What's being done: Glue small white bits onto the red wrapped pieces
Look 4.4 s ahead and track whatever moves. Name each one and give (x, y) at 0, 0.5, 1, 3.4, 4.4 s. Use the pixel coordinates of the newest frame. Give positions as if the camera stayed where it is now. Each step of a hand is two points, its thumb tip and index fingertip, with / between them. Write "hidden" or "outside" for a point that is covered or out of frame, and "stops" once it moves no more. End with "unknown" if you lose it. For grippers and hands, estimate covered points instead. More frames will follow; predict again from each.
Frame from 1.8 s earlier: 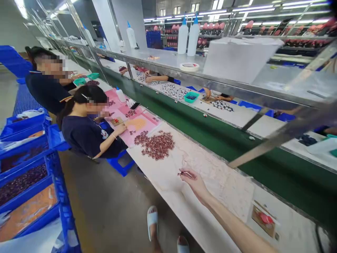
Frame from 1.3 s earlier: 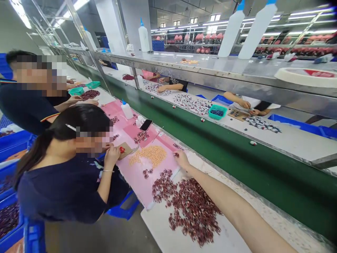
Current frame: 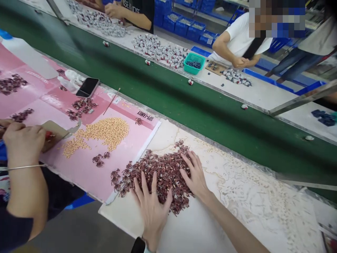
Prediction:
large bunch of red wrapped pieces: (170, 184) (175, 187) (183, 192) hidden hidden
medium bunch of red wrapped pieces: (157, 162) (157, 162) (157, 162) (157, 162) (172, 165)
left hand: (165, 189)/(154, 174) (176, 187)/(170, 172) (185, 186)/(183, 175) outside (171, 168)/(160, 157)
right hand: (184, 169)/(183, 155) (183, 178)/(179, 169) (191, 178)/(185, 173) outside (184, 161)/(185, 149)

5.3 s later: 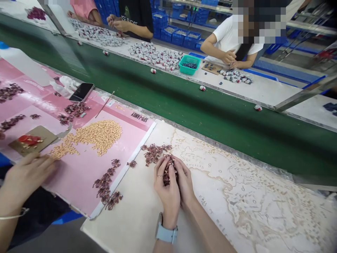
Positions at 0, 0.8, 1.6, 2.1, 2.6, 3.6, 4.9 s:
small bunch of red wrapped pieces: (108, 186) (108, 186) (108, 186) (108, 186) (108, 186) (164, 172) outside
left hand: (171, 168)/(169, 159) outside unknown

